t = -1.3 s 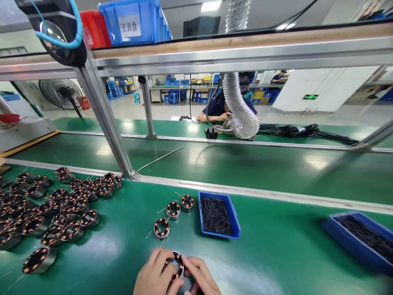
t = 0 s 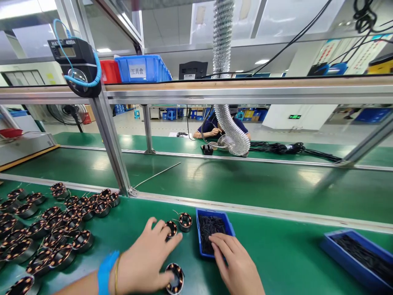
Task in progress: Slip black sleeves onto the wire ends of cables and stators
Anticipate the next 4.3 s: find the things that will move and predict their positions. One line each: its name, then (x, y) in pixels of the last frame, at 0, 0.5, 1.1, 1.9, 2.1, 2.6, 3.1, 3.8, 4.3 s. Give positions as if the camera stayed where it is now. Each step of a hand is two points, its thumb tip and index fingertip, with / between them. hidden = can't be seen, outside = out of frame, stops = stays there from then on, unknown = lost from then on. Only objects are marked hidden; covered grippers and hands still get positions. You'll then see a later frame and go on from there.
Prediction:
copper-wound stator: (174, 279) (177, 245) (166, 246) hidden hidden hidden hidden hidden hidden
copper-wound stator: (185, 221) (185, 221) (177, 229) hidden hidden hidden hidden hidden hidden
copper-wound stator: hidden hidden hidden hidden hidden hidden hidden (149, 259) (173, 278)
left hand: (171, 264)/(182, 236) (165, 243)/(176, 225) (162, 251)/(171, 226) (148, 171)/(144, 168) (150, 178)/(150, 175) (40, 282)/(37, 251) (42, 278)/(54, 246) (138, 276)/(145, 241) outside/(171, 285)
right hand: (215, 244)/(208, 239) (198, 243)/(187, 234) (180, 238)/(171, 232) (146, 168)/(146, 169) (149, 169)/(148, 170) (86, 246)/(78, 239) (58, 259)/(54, 247) (183, 224)/(177, 217) (214, 230)/(212, 236)

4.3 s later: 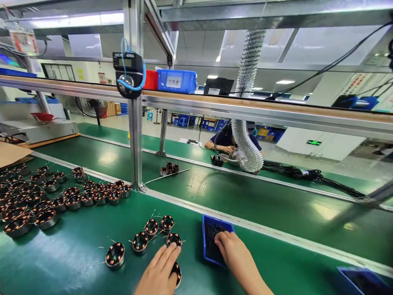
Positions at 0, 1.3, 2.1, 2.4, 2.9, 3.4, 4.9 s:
copper-wound stator: (174, 275) (186, 280) (186, 281) (187, 280) (185, 280) (185, 277) (182, 284)
left hand: (177, 292)/(172, 280) (190, 292)/(187, 286) (191, 293)/(188, 285) (190, 294)/(188, 286) (190, 292)/(188, 284) (188, 289)/(186, 283) (188, 294)/(186, 282)
right hand: (219, 238)/(216, 244) (202, 268)/(199, 271) (202, 272)/(197, 273) stops

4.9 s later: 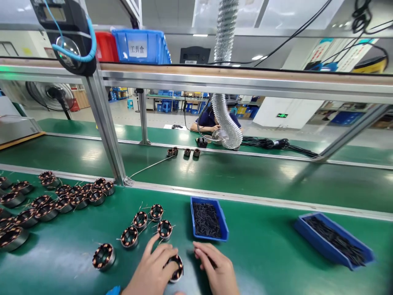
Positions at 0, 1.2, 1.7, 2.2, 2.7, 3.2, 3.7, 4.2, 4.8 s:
copper-wound stator: (174, 268) (171, 279) stops
copper-wound stator: (165, 229) (163, 242) (162, 242) (163, 247) (163, 246) (162, 265) stops
copper-wound stator: (157, 212) (157, 212) (157, 212) (157, 212) (157, 212) (160, 222) (168, 235) (168, 234) (169, 240)
left hand: (180, 277)/(177, 265) (161, 249)/(169, 249) (160, 250)/(168, 249) (161, 253)/(165, 257) (162, 255)/(166, 256) (161, 224)/(165, 225) (169, 239)/(170, 242) (169, 241)/(170, 242) (170, 251)/(174, 251)
right hand: (197, 249)/(190, 246) (184, 238)/(176, 239) (177, 246)/(169, 246) (182, 247)/(172, 250) (180, 255)/(171, 257) (180, 234)/(176, 238) (182, 230)/(178, 231) (178, 235)/(174, 231) (199, 232)/(189, 222)

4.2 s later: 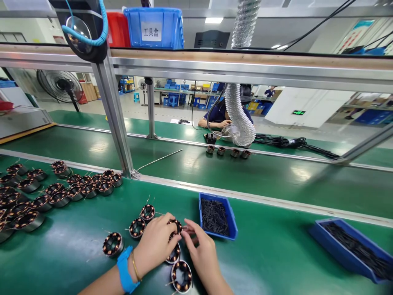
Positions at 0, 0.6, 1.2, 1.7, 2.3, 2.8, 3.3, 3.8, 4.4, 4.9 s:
copper-wound stator: (175, 228) (176, 234) (192, 257) stops
copper-wound stator: (147, 212) (147, 212) (147, 212) (147, 212) (147, 212) (147, 212) (147, 212) (147, 212) (147, 212) (158, 212)
copper-wound stator: (137, 228) (137, 228) (144, 227) (158, 239) (163, 243) (166, 234) (166, 234) (166, 234) (164, 233) (161, 236)
left hand: (176, 235)/(177, 236) (177, 245)/(181, 245) (139, 221)/(151, 216) (149, 232)/(161, 208) (151, 243)/(168, 248) (173, 239)/(167, 230) (173, 237)/(166, 230) (173, 238)/(166, 229) (164, 239)/(162, 232) (153, 211)/(158, 214)
right hand: (186, 230)/(181, 226) (208, 229)/(197, 218) (211, 209)/(209, 213) (217, 206)/(209, 204) (207, 208)/(205, 208) (174, 218)/(175, 221) (172, 220)/(173, 222) (173, 223)/(172, 225) (175, 236)/(163, 235) (182, 217)/(177, 215)

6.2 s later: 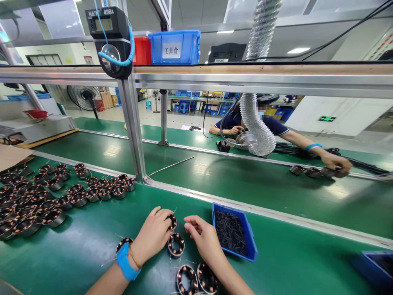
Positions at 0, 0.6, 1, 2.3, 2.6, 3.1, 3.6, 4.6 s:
copper-wound stator: (125, 248) (125, 248) (125, 248) (138, 255) (149, 257) (149, 257) (150, 256) (162, 242)
left hand: (166, 228)/(173, 228) (170, 233)/(167, 228) (169, 233)/(166, 229) (135, 261)/(139, 242) (151, 259)/(150, 240) (151, 260)/(150, 242) (151, 260)/(150, 243) (161, 235)/(163, 218)
right hand: (185, 221)/(182, 223) (181, 213)/(178, 213) (181, 214)/(177, 214) (176, 222)/(175, 219) (165, 236)/(161, 238) (163, 239)/(158, 241) (160, 243)/(153, 243) (198, 221)/(188, 220)

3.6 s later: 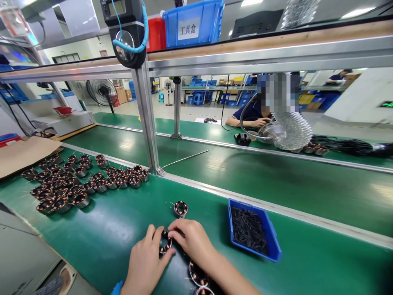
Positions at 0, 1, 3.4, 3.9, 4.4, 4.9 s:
copper-wound stator: (163, 242) (174, 228) hidden hidden hidden hidden
left hand: (165, 246)/(163, 231) (174, 224)/(176, 209) (186, 154)/(183, 151) (180, 177)/(177, 174) (116, 173)/(112, 169) (120, 177)/(115, 175)
right hand: (173, 231)/(167, 231) (212, 215)/(201, 212) unknown

